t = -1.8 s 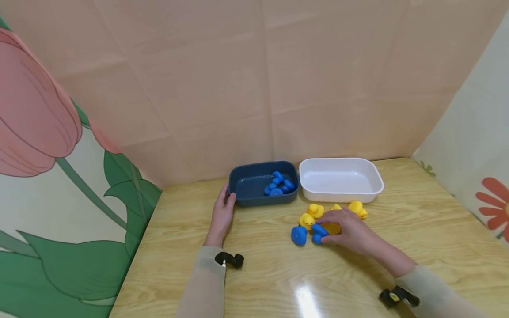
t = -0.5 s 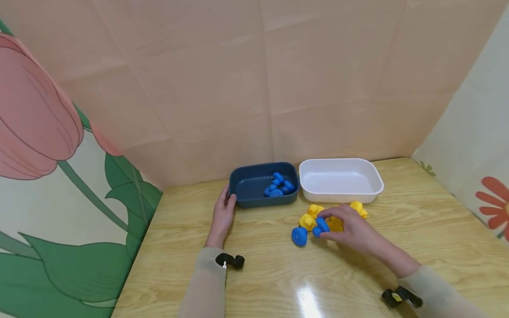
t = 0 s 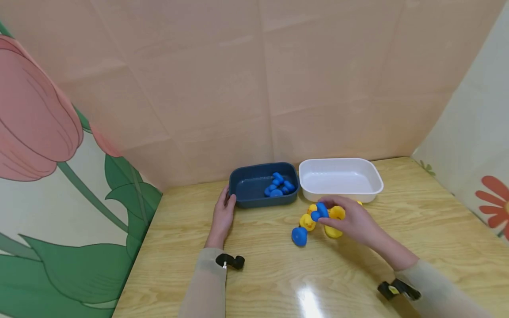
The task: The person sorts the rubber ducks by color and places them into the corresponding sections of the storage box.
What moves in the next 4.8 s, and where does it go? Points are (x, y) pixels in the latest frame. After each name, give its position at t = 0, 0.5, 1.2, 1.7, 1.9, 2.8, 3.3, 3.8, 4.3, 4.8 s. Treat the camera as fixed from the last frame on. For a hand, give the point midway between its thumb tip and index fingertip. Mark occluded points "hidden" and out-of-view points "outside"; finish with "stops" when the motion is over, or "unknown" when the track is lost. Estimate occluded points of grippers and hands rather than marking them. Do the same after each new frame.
blue rubber duck: (320, 212) (315, 198) (305, 187) (295, 180) (292, 178) (282, 173) (279, 181) stops
right hand: (328, 211) (323, 198) (313, 187) (304, 180) (301, 179) (292, 171) (293, 169) (296, 174) (297, 182) (298, 193)

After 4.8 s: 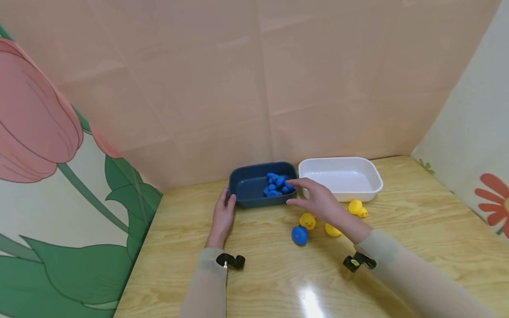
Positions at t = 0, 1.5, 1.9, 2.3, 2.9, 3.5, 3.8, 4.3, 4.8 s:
blue rubber duck: (299, 235) (299, 235) (299, 235) (299, 235) (299, 235) (297, 231) (295, 225) (291, 206) (286, 189)
right hand: (297, 192) (304, 224) (305, 230) (306, 235) (306, 236) (304, 232) (302, 227) (299, 207) (294, 190)

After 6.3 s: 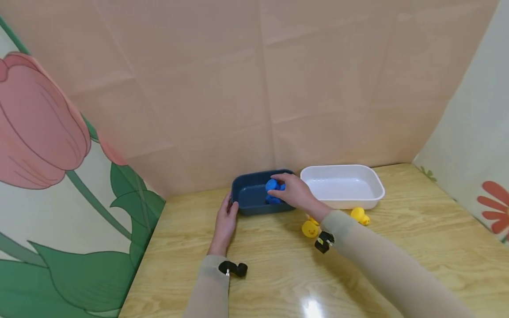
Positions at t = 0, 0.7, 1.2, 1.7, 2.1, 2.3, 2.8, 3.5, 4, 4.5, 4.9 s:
blue rubber duck: (272, 185) (246, 199) stops
right hand: (279, 186) (283, 184) (294, 181) (306, 180) (322, 181) (330, 181) (352, 182) (379, 180) (385, 181) stops

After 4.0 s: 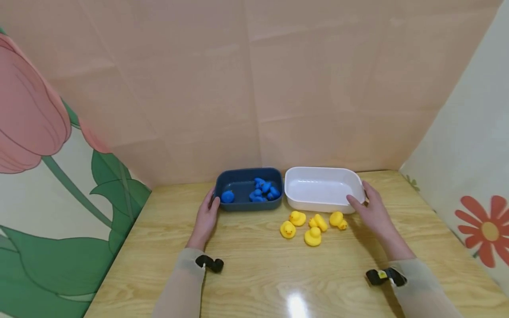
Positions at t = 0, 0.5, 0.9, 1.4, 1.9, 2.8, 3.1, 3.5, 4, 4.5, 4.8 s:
left hand: (225, 192) (225, 192) (225, 192) (222, 192) (226, 190) (278, 207) (292, 218) (300, 222) (301, 225) stops

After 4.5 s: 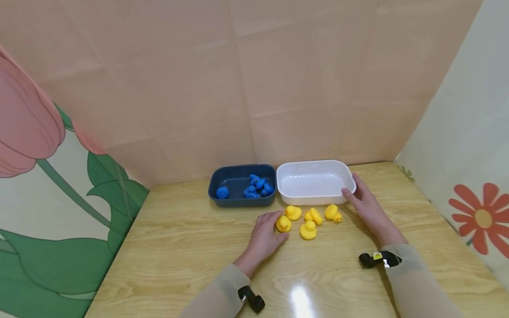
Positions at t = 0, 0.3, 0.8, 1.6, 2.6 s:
yellow rubber duck: (284, 224) (284, 224) (282, 220) (288, 196) (295, 179)
left hand: (295, 222) (295, 222) (294, 220) (300, 194) (306, 178)

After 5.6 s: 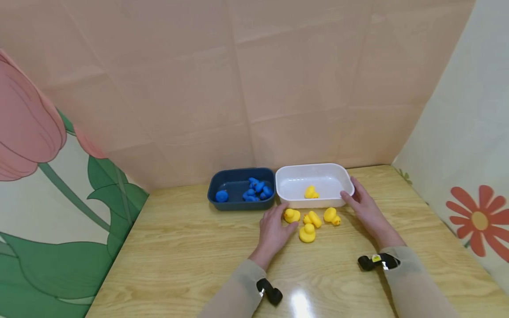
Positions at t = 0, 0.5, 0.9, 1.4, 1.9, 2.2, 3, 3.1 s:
yellow rubber duck: (292, 216) (292, 216) (293, 216) (293, 217) (292, 214) (291, 208) (290, 187) (291, 186)
left hand: (302, 212) (303, 214) (303, 214) (304, 217) (303, 214) (301, 207) (301, 186) (302, 184)

